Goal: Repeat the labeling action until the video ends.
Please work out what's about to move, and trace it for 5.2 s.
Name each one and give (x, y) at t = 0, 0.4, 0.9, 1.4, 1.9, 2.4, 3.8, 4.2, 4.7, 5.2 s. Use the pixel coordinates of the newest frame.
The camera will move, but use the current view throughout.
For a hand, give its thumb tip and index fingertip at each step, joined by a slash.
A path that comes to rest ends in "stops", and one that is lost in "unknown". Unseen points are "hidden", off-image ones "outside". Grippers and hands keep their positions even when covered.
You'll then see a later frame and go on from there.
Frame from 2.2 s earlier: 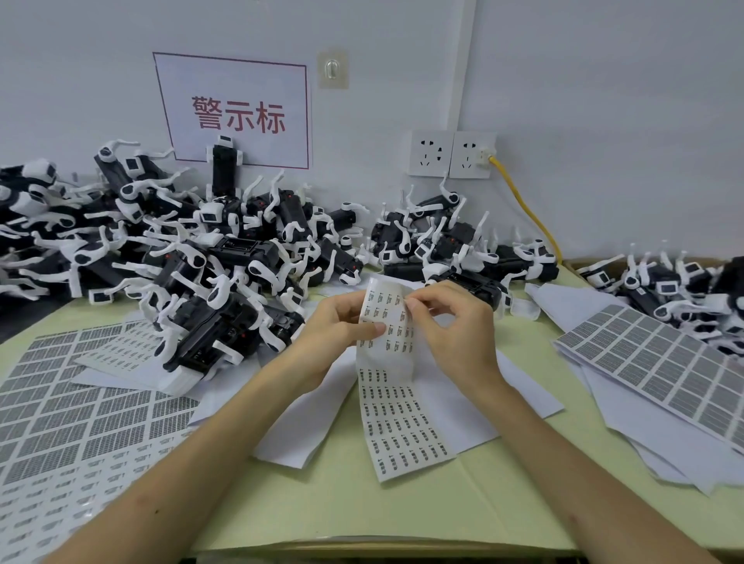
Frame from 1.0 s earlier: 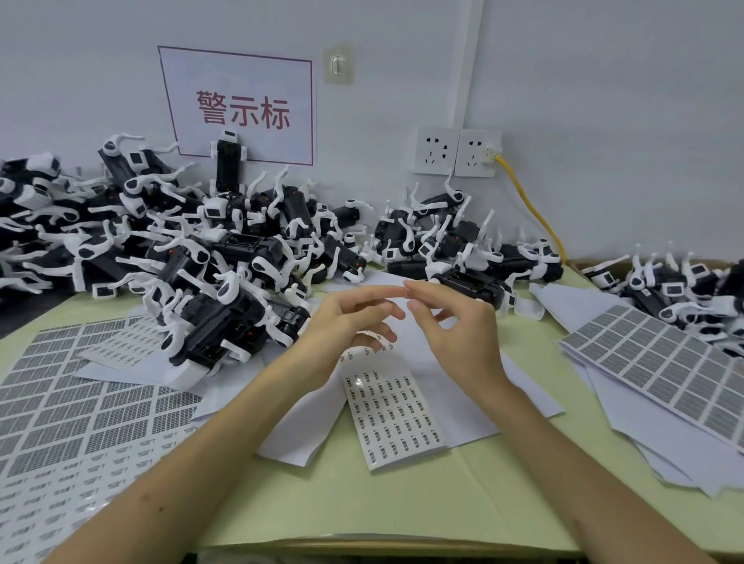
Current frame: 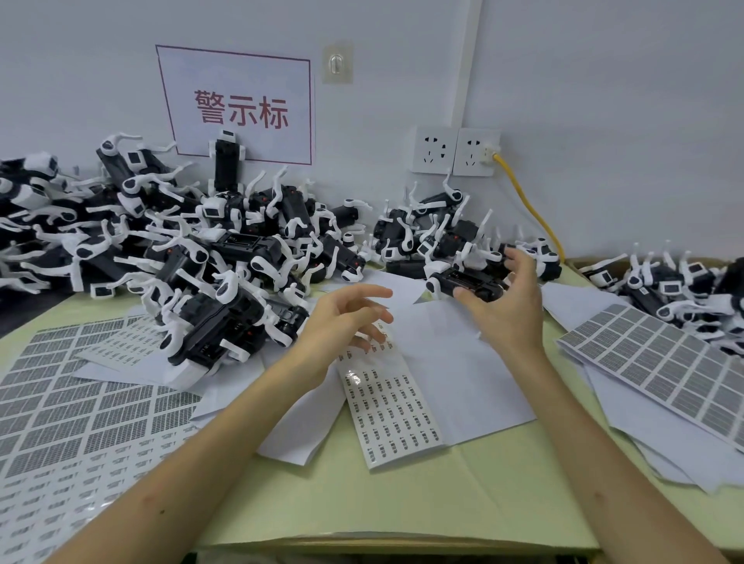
black and white robot dog: (470, 285) (462, 289) (448, 267) (416, 316) (383, 303) (387, 309) (385, 318) (385, 318) (395, 311) (396, 312)
small white label: hidden hidden hidden hidden (439, 280) (407, 300) (402, 309) (402, 308) stops
left hand: (376, 312)/(390, 298) (379, 319)/(392, 312) (365, 297)/(370, 292) (422, 347)/(418, 312) (401, 316)/(386, 298) (406, 331)/(392, 303) (408, 338)/(388, 310) (408, 337)/(391, 309) (408, 333)/(410, 318) (404, 330)/(408, 327)
right hand: (457, 289)/(497, 256) (454, 307)/(497, 266) (463, 266)/(498, 245) (439, 283)/(439, 260) (447, 277)/(448, 273) (410, 298)/(409, 300) (406, 307)/(406, 312) (406, 307)/(416, 319) (400, 304)/(417, 327) (410, 301)/(412, 324)

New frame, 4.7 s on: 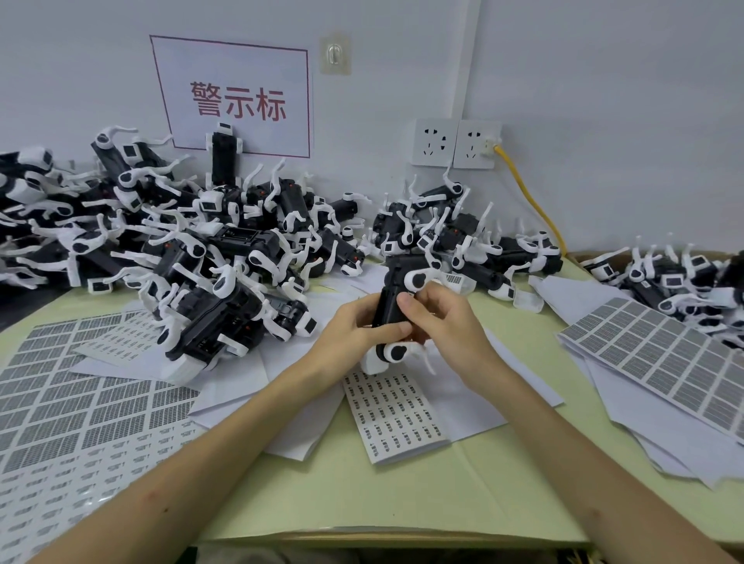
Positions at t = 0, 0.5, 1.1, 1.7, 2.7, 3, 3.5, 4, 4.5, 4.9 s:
black and white robot dog: (287, 314) (287, 314) (287, 314) (287, 314) (287, 314) (287, 314) (245, 300) (342, 280) (383, 300) (416, 267)
left hand: (408, 327)/(409, 312) (404, 324)/(407, 321) (401, 308)/(406, 309) (356, 268)/(404, 305) (331, 278)/(353, 285) (346, 298)/(346, 278) (326, 288)/(325, 263) (322, 265)/(323, 245) (326, 281)/(335, 253) (333, 261)/(344, 263)
right hand: (399, 298)/(417, 321) (409, 295)/(411, 318) (411, 292)/(416, 317) (445, 296)/(420, 273) (473, 280)/(471, 267) (421, 320)/(408, 320) (415, 330)/(403, 333) (409, 330)/(398, 307) (408, 324)/(403, 276) (426, 297)/(433, 268)

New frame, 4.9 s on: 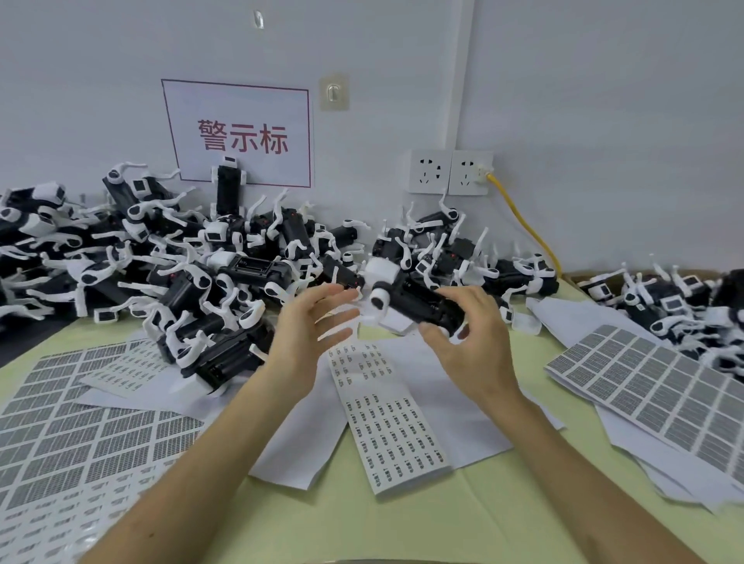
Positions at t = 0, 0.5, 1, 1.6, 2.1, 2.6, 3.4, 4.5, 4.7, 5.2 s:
narrow sheet of small labels: (386, 415) (386, 415) (386, 415) (393, 416) (390, 412) (399, 409) (409, 402) (392, 427) stops
black and white robot dog: (414, 299) (405, 305) (393, 335) (490, 309) (506, 317) (521, 323) stops
left hand: (334, 289)/(344, 291) (378, 296)/(361, 292) (393, 324)/(383, 317) (368, 364)/(349, 344) (361, 341)/(360, 328) (375, 320)/(380, 321) (387, 345)/(385, 309) (396, 334)/(407, 329) stops
right hand: (425, 323)/(431, 295) (420, 313)/(421, 299) (398, 352)/(381, 310) (482, 318)/(475, 294) (512, 330)/(498, 302) (389, 344)/(385, 323) (405, 336)/(401, 329) (406, 335)/(406, 321) (401, 339)/(407, 314) (413, 327)/(414, 331)

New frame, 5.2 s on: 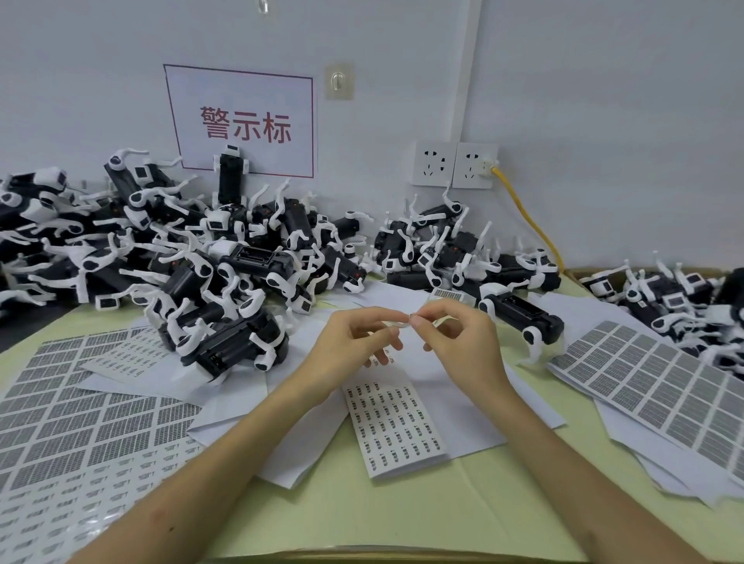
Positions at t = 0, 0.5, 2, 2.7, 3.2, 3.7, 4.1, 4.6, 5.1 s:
black and white robot dog: (524, 316) (517, 306) (440, 311) (396, 322) (400, 340) stops
small white label: (410, 320) hidden hidden (474, 274) (422, 317) stops
left hand: (396, 329)/(409, 319) (388, 342)/(401, 336) (376, 289)/(372, 278) (398, 328)/(408, 323) (407, 353)/(407, 331) (413, 358)/(409, 333) stops
right hand: (414, 319)/(416, 322) (490, 308)/(506, 268) (462, 298)/(477, 260) (487, 285)/(477, 283) (423, 319)/(419, 324) (422, 317)/(421, 328) stops

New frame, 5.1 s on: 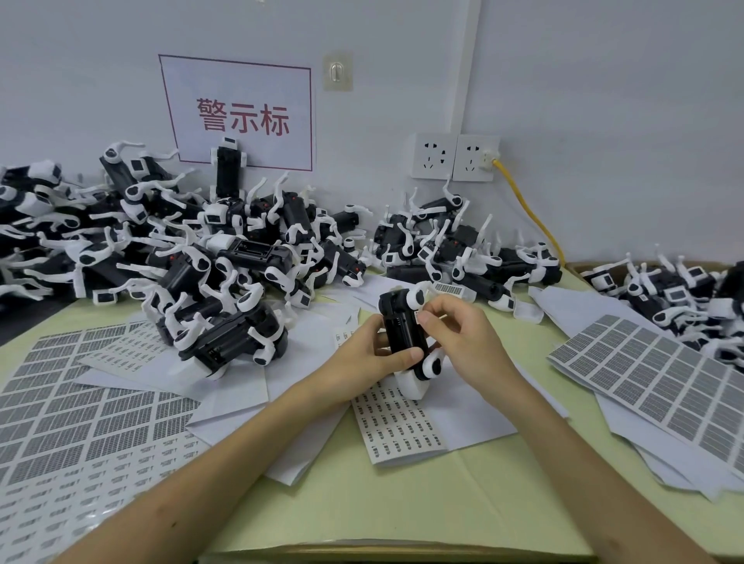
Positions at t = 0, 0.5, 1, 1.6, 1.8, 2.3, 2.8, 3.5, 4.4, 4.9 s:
black and white robot dog: (405, 334) (405, 334) (406, 335) (403, 332) (408, 337) (401, 342) (396, 342) (377, 333) (477, 277) hidden
small white label: (417, 314) (419, 314) (418, 315) (417, 314) (415, 317) (412, 326) (406, 324) hidden hidden hidden
left hand: (416, 352)/(408, 325) (417, 353)/(409, 324) (416, 352)/(411, 324) (413, 349)/(414, 326) (411, 352)/(420, 329) (396, 356)/(417, 339) (418, 345)/(407, 341) (383, 305)/(400, 328) (367, 288)/(393, 312) (348, 284)/(369, 298)
right hand: (420, 313)/(422, 325) (421, 312)/(423, 325) (421, 312)/(424, 324) (423, 306)/(422, 323) (409, 314)/(426, 333) (415, 323)/(438, 341) (408, 329)/(430, 346) (438, 304)/(452, 325) (510, 269)/(502, 267) (493, 287)/(481, 277)

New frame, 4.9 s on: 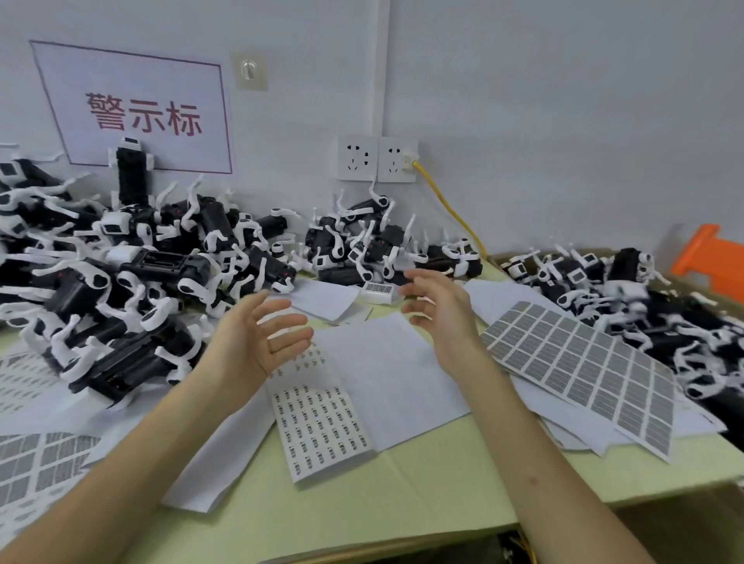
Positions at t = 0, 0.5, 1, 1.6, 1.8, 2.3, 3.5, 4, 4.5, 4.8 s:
narrow sheet of small labels: (315, 408) (315, 408) (315, 408) (315, 408) (315, 408) (298, 415) (307, 396) (324, 400) (330, 398) (333, 400)
black and white robot dog: (130, 363) (130, 363) (153, 352) (288, 309) (306, 311) (336, 283) (237, 286) (244, 315) (246, 316) (250, 316)
black and white robot dog: hidden hidden hidden (198, 378) (202, 381) (207, 359) (116, 360) stops
left hand: (270, 291)/(294, 304) (173, 282)/(236, 290) (252, 314)/(275, 318) (328, 366)/(317, 407) (338, 379)/(333, 425) (337, 338)/(334, 382) (225, 266)/(263, 283) (274, 322)/(270, 323) (270, 326)/(292, 312) (270, 326)/(292, 308)
right hand: (415, 284)/(403, 275) (387, 302)/(373, 303) (384, 307)/(370, 309) (338, 317)/(316, 314) (332, 327)/(313, 321) (351, 312)/(352, 284) (326, 339)/(336, 289) (317, 373)/(324, 350) (318, 366)/(323, 321) (316, 373)/(328, 319)

